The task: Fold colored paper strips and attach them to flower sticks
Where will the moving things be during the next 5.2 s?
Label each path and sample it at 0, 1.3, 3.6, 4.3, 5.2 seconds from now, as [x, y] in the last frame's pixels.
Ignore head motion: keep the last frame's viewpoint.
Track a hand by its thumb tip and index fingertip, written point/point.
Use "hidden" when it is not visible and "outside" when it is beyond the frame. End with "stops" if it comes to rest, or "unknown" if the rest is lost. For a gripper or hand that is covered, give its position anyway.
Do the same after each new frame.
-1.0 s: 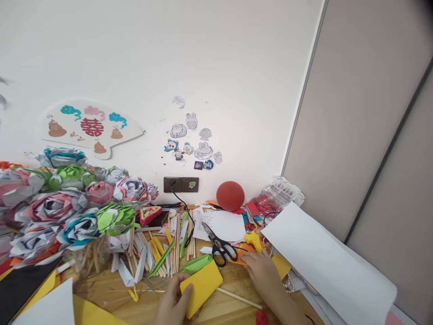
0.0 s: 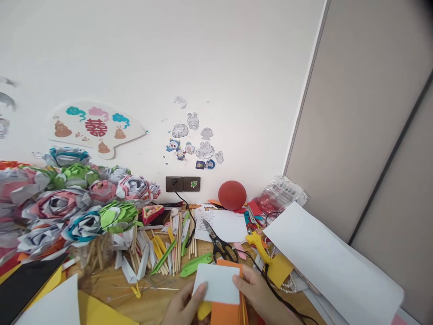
orange and white paper stack: [224, 291] [216, 285] [189, 303] [188, 301] [188, 310]
folded white paper strip: hidden hidden [208, 272] [197, 267] [190, 285]
right hand: [233, 274]/[224, 266] [221, 288]/[221, 277] unknown

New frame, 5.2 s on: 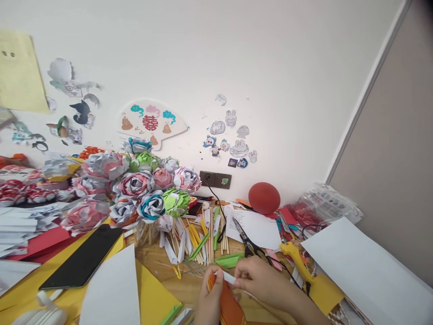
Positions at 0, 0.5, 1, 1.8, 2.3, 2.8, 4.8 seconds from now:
orange and white paper stack: [227, 302] [228, 305] [227, 303] [228, 300] [226, 299] [228, 300] [230, 292]
folded white paper strip: [229, 279] [220, 234] hidden hidden hidden hidden hidden
folded green paper strips: [229, 261] [229, 261] [225, 262] [229, 262] [225, 262] [222, 266] [226, 244]
left hand: [224, 267]/[224, 276] [227, 269]/[221, 271] [226, 273]/[223, 276] [230, 267]/[229, 276] [224, 260]/[237, 282] [227, 263]/[233, 280] [240, 285]/[234, 266]
right hand: [238, 281]/[237, 293] [225, 231]/[223, 243] [233, 266]/[229, 269] [243, 261]/[228, 260] [232, 265]/[229, 272] [234, 271]/[227, 267] [240, 250]/[234, 245]

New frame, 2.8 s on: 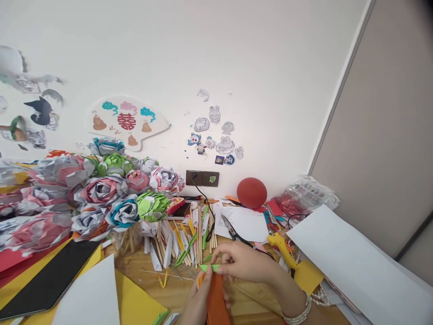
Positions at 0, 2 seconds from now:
orange and white paper stack: [216, 300] [218, 291]
folded green paper strips: [210, 266] [215, 243]
left hand: [214, 263]/[222, 279] [228, 283]/[222, 265]
right hand: [221, 270]/[214, 267] [228, 248]/[222, 243]

